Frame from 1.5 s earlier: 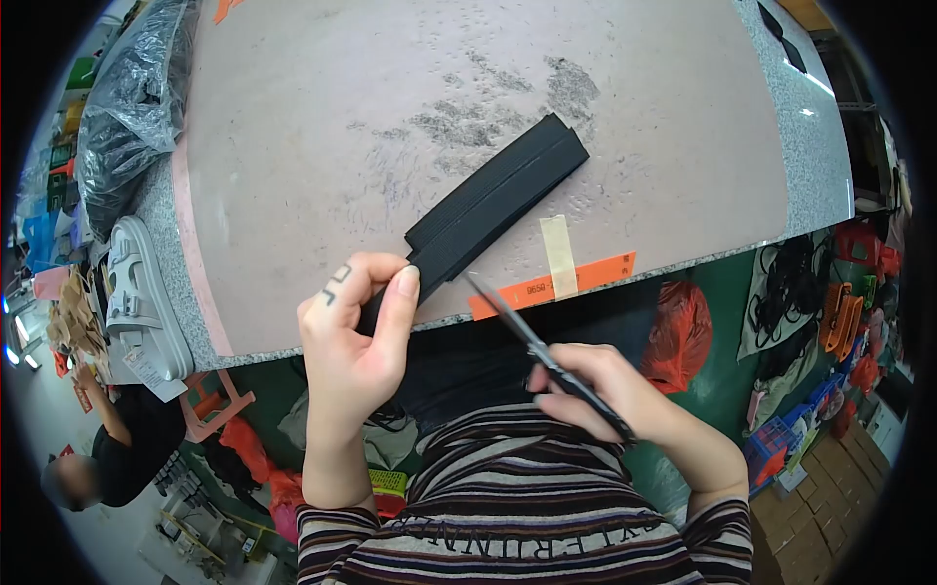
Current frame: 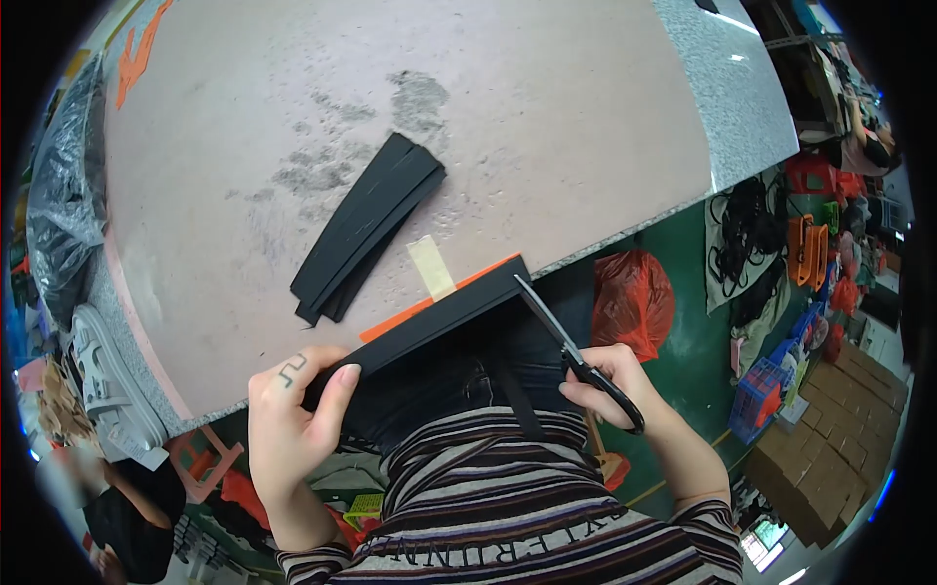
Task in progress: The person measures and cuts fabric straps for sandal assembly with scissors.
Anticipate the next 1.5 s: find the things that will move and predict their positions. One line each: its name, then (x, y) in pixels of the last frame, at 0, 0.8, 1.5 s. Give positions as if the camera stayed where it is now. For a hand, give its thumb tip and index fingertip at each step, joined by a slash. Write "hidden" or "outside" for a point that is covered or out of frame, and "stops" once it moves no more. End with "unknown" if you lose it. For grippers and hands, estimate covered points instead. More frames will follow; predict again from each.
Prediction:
black-handled scissors: (574, 352) (600, 347) (395, 364)
long black fabric strap: (425, 325) (404, 297) (334, 252)
left hand: (349, 369)/(345, 363) (310, 341)/(310, 349) (295, 327)/(303, 334)
right hand: (561, 391)/(577, 395) (555, 395)/(562, 387) (400, 386)/(417, 391)

